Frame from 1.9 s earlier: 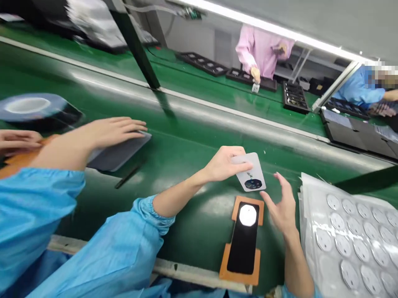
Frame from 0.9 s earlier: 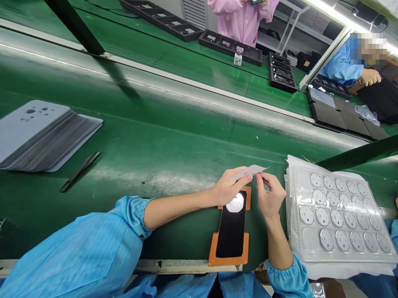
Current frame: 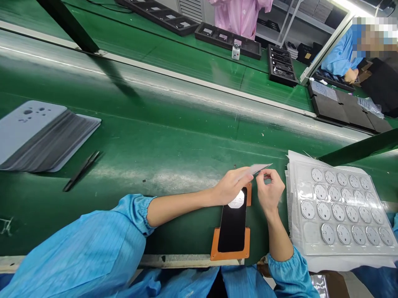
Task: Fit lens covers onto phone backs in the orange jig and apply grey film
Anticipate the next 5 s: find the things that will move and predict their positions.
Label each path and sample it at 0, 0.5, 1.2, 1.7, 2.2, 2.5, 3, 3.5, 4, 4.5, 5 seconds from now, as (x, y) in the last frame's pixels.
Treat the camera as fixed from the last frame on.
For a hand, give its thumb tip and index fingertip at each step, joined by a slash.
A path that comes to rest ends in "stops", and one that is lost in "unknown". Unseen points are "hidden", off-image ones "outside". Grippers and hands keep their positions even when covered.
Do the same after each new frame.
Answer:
white phone back with grey inner side: (256, 170) (224, 167) (236, 223) (233, 222) (233, 218) (232, 220) (239, 228) (259, 178) (265, 185) (263, 184) (284, 185)
left hand: (253, 174)/(261, 170) (219, 174)/(229, 169) (226, 215)/(234, 209) (221, 222)/(232, 208) (221, 221)/(232, 211) (222, 225)/(231, 213) (225, 224)/(239, 195) (251, 181)/(253, 182) (251, 186)/(255, 187) (251, 189)/(256, 190) (250, 177)/(248, 179)
right hand: (263, 173)/(261, 176) (276, 177)/(275, 178) (251, 215)/(237, 207) (249, 216)/(235, 200) (250, 224)/(238, 203) (251, 230)/(238, 209) (251, 222)/(239, 212) (265, 177)/(265, 179) (267, 175)/(266, 184) (262, 178)/(261, 183) (261, 185)/(272, 181)

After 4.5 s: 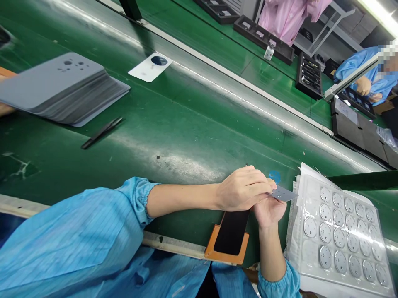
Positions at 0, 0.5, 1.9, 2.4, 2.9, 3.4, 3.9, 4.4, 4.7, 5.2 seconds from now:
white phone back with grey inner side: (279, 192) (304, 199) (287, 134) stops
white phone back with grey inner side: (150, 67) (150, 67) hidden hidden (247, 150) (245, 138) (255, 158) (266, 185) (268, 189) (268, 192)
round lens cover: (325, 212) (325, 212) (325, 212) (327, 214) (310, 207) (242, 200) stops
round blue protective film: (159, 60) (159, 60) hidden hidden (248, 162) (249, 160) (264, 175) hidden hidden hidden
left hand: (268, 194)/(272, 196) (266, 181)/(263, 183) unknown
right hand: (275, 184)/(272, 189) (275, 192)/(287, 191) (269, 189)/(263, 204) (329, 222)/(326, 214) (313, 215)/(311, 206) (244, 214)/(237, 207) (266, 183)/(264, 180) (268, 182)/(265, 181) (269, 184)/(266, 181) (268, 185)/(265, 185)

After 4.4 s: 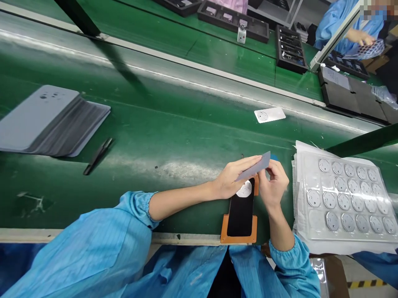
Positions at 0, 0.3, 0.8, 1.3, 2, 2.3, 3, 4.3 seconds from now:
white phone back with grey inner side: (255, 167) (258, 170) (260, 173) (244, 142) (246, 147) (258, 163) (247, 148) (244, 209)
round blue protective film: hidden hidden hidden (256, 149) (259, 154) (264, 156) (273, 159) (272, 159)
left hand: (256, 173)/(266, 159) (255, 179)/(267, 159) (257, 184)/(266, 164) (244, 143)/(247, 143) (248, 151)/(253, 152) (254, 170)/(260, 160) (244, 149)/(251, 151) (231, 199)/(240, 193)
right hand: (262, 165)/(259, 165) (262, 167)/(259, 164) (262, 168)/(260, 169) (275, 160)/(273, 158) (254, 165)/(251, 164) (262, 162)/(260, 162) (277, 163)/(276, 166) (256, 203)/(244, 191)

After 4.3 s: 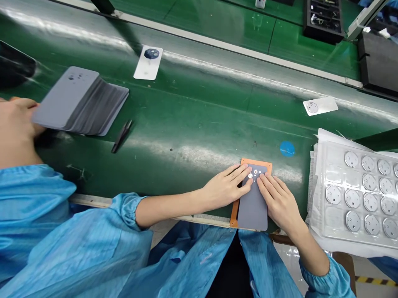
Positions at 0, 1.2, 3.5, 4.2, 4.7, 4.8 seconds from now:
white phone back with grey inner side: (254, 198) (296, 178) (285, 96) stops
white phone back with grey inner side: (149, 63) (149, 63) hidden (243, 117) (253, 131) (251, 132)
round lens cover: (351, 160) (351, 160) (317, 167) (255, 178) stops
round blue protective film: (151, 54) (151, 54) hidden (261, 137) (265, 152) (263, 153)
left hand: (241, 186)/(250, 181) (261, 178)/(266, 155) unknown
right hand: (267, 193)/(255, 180) (295, 181)/(297, 173) (321, 171)/(319, 164) (267, 178)/(262, 171) (273, 155)/(273, 148) (272, 155)/(276, 146)

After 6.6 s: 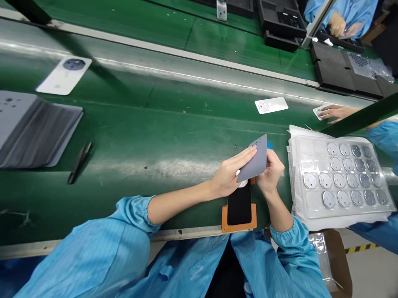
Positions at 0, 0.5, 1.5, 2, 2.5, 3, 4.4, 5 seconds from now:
white phone back with grey inner side: (253, 159) (245, 148) (242, 202) (242, 198) (241, 198) (240, 198) (279, 150) (276, 128)
round lens cover: (242, 182) (242, 182) hidden hidden hidden hidden hidden (256, 145)
left hand: (250, 171)/(259, 150) (240, 150)/(244, 144) (228, 199)/(246, 190) (228, 194)/(238, 185) (228, 196)/(236, 183) (228, 198)/(236, 187) (249, 151)/(249, 154) (254, 153)/(258, 153)
right hand: (258, 156)/(254, 153) (267, 155)/(265, 157) (264, 187)/(254, 177) (255, 191)/(241, 186) (251, 193)/(238, 176) (256, 204)/(243, 185) (272, 160)/(274, 151) (258, 166)/(260, 158)

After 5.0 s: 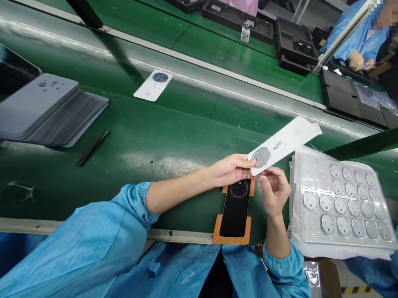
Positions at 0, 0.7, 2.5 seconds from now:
white phone back with grey inner side: (283, 144) (277, 153) (265, 123)
white phone back with grey inner side: (153, 85) (153, 85) (237, 157)
round lens cover: (261, 157) (260, 148) (255, 123)
round lens cover: (310, 200) (310, 200) (301, 199)
left hand: (259, 164)/(262, 165) (259, 151)/(255, 151) (238, 148)/(238, 147)
right hand: (261, 177)/(264, 170) (263, 171)/(267, 166) (298, 202)/(297, 194)

